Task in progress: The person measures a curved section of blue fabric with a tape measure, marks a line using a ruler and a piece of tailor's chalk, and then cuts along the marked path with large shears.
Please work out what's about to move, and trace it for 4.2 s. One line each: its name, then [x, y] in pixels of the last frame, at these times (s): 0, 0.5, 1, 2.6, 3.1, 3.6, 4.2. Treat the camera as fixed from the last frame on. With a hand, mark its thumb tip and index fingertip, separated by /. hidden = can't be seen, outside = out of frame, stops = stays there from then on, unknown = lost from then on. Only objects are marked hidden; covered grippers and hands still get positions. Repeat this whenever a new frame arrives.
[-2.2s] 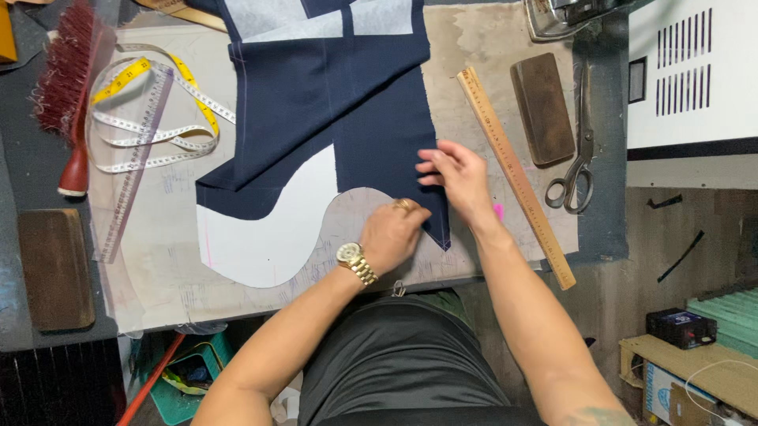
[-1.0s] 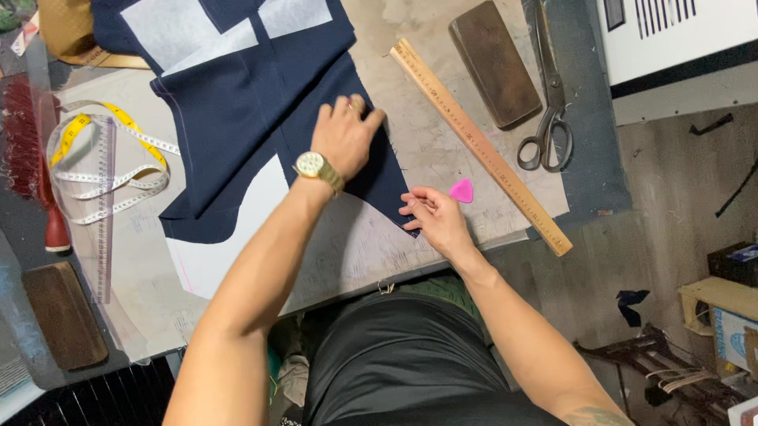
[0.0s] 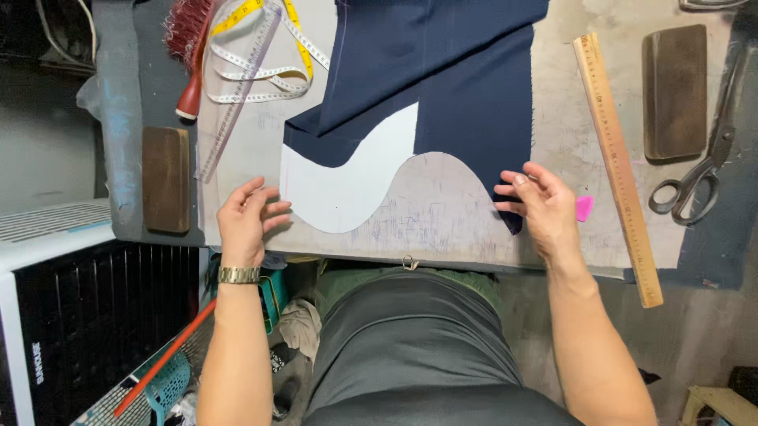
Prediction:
white and yellow tape measure: [263, 65] [263, 65] [262, 58] hidden hidden hidden [412, 339]
clear plastic curved ruler: [237, 97] [237, 97] [245, 58] [220, 89] stops
left hand: [263, 193]/[260, 182] [255, 178]/[261, 170] [207, 94]/[214, 89] unknown
right hand: [518, 179]/[526, 168] [418, 213]/[428, 203] [372, 223]/[387, 214] [433, 302]/[434, 284] [446, 341]/[441, 325] [448, 363]/[441, 345] [459, 415]/[436, 356]

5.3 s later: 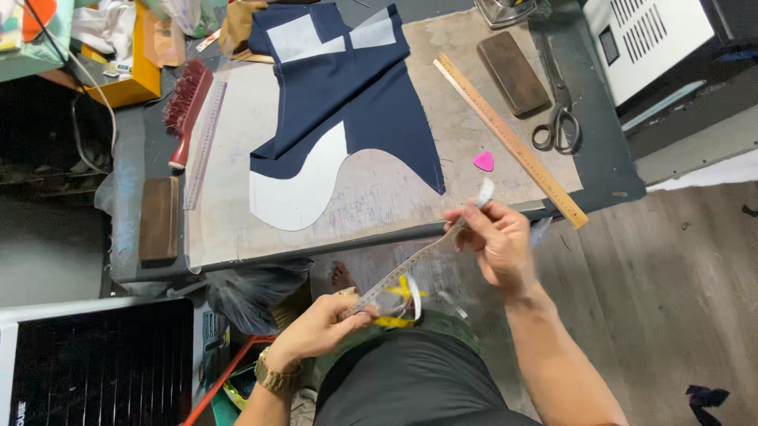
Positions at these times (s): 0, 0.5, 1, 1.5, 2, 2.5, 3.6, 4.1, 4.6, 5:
white and yellow tape measure: [403, 275] [332, 265] [219, 127] [233, 92] [271, 99] [273, 96] [349, 108] [356, 108] stops
left hand: [364, 319]/[382, 318] [167, 316]/[170, 321] unknown
right hand: [464, 211]/[456, 214] [667, 191]/[663, 197] [466, 194]/[467, 197] [436, 158]/[440, 155] [419, 165]/[420, 152] [397, 178]/[401, 182] [445, 180]/[443, 183] [449, 174]/[446, 178] stops

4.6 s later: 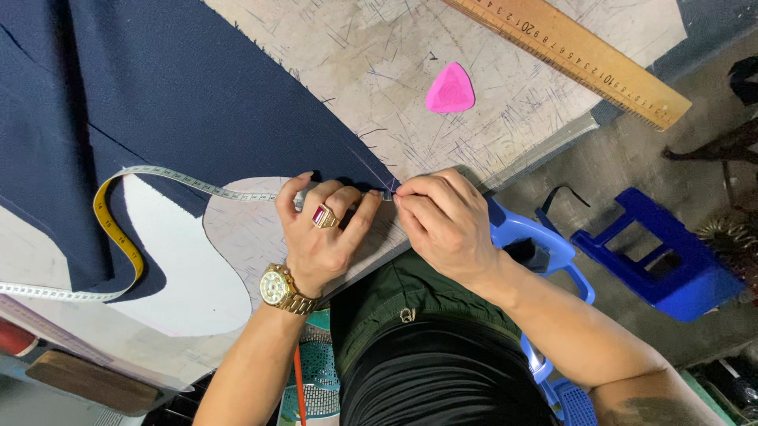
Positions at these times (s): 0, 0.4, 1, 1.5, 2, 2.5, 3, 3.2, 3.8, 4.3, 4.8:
white and yellow tape measure: [110, 225] [109, 226] [111, 227] [110, 226] [110, 228] [102, 232] [96, 238] stops
left hand: [371, 205]/[376, 198] [369, 206]/[376, 198] [354, 201]/[358, 190] [341, 197]/[348, 193] [339, 198]/[347, 191] [333, 199]/[345, 193] [330, 199]/[342, 192] [320, 197]/[326, 190] [297, 190]/[311, 188] stops
right hand: [402, 188]/[401, 207] [400, 194]/[400, 209] [390, 206]/[385, 209] [388, 204]/[386, 205] [387, 202]/[386, 206] [383, 204]/[382, 207] [359, 204]/[360, 204] stops

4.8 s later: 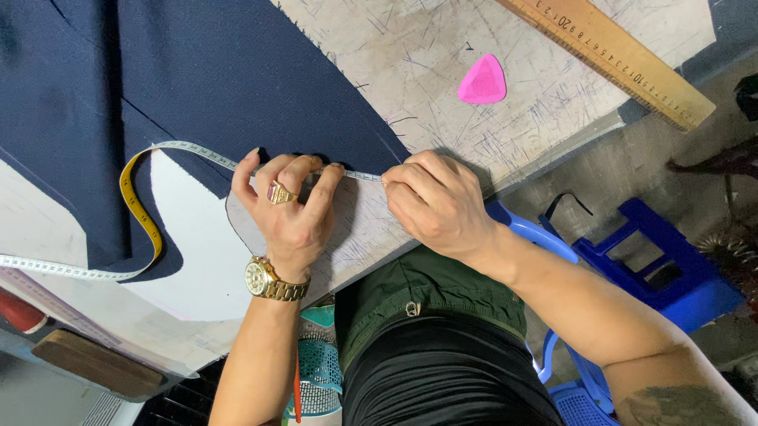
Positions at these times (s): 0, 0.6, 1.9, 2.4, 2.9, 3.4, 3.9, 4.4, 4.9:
white and yellow tape measure: [134, 206] [131, 210] [115, 200] [109, 203] [108, 198] [101, 201] [97, 202] [101, 203] [92, 209]
left hand: [328, 168]/[337, 168] [335, 176]/[345, 171] [335, 172]/[341, 169] [309, 164]/[310, 165] [307, 163]/[313, 164] [302, 162]/[308, 163] [272, 164]/[276, 168] [271, 164]/[278, 165] [261, 165]/[272, 166]
right hand: [386, 185]/[390, 192] [386, 184]/[390, 195] [351, 172]/[358, 186] [345, 172]/[354, 187] [344, 168]/[356, 186] [318, 166]/[331, 182] [313, 165]/[329, 181] unknown

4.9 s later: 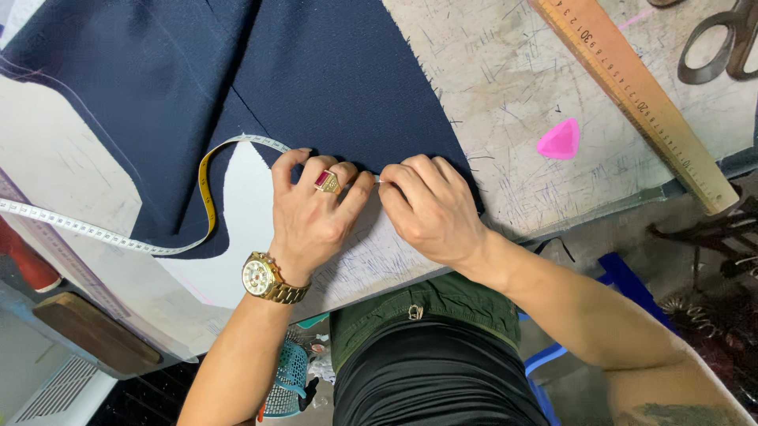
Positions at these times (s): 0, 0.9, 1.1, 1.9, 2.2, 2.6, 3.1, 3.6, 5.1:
white and yellow tape measure: [206, 192] [195, 200] [194, 196] [196, 193] [195, 193] [191, 195] [183, 203] [179, 211] [177, 205]
left hand: [364, 178]/[366, 179] [331, 193]/[341, 184] [331, 189]/[339, 181] [327, 181]/[335, 177] [326, 179]/[335, 175] [323, 182]/[334, 177] [295, 190]/[309, 183] [294, 197]/[308, 191] [287, 192]/[303, 188]
right hand: [388, 178]/[388, 190] [375, 181]/[381, 194] [376, 180]/[382, 193] [376, 180]/[381, 189] [376, 179]/[380, 190] [358, 180]/[366, 189] [338, 179]/[351, 192] [336, 179]/[344, 186] [340, 171]/[343, 183]

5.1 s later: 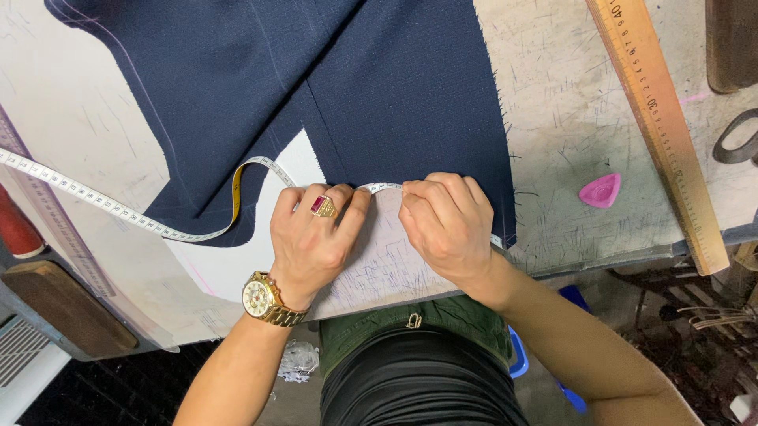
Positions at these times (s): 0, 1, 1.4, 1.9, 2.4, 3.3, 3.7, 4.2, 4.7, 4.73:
white and yellow tape measure: [237, 195] [234, 199] [223, 205] [211, 213] [166, 228] [166, 227] [167, 228] [158, 236] [169, 256] [168, 255]
left hand: [355, 201]/[364, 197] [350, 191]/[357, 192] [346, 192]/[352, 194] [327, 204]/[333, 199] [306, 219]/[313, 217] [301, 219]/[315, 213] [302, 213]/[315, 210] [291, 218]/[305, 219] [289, 243]/[290, 244] [288, 243]/[291, 244]
right hand: [406, 187]/[405, 198] [405, 187]/[401, 199] [384, 190]/[390, 201] [346, 206]/[364, 203] [353, 199]/[361, 197] [359, 196]/[362, 195] [362, 193]/[364, 196] [318, 216]/[329, 212] [300, 224]/[320, 222] [300, 223]/[320, 222]

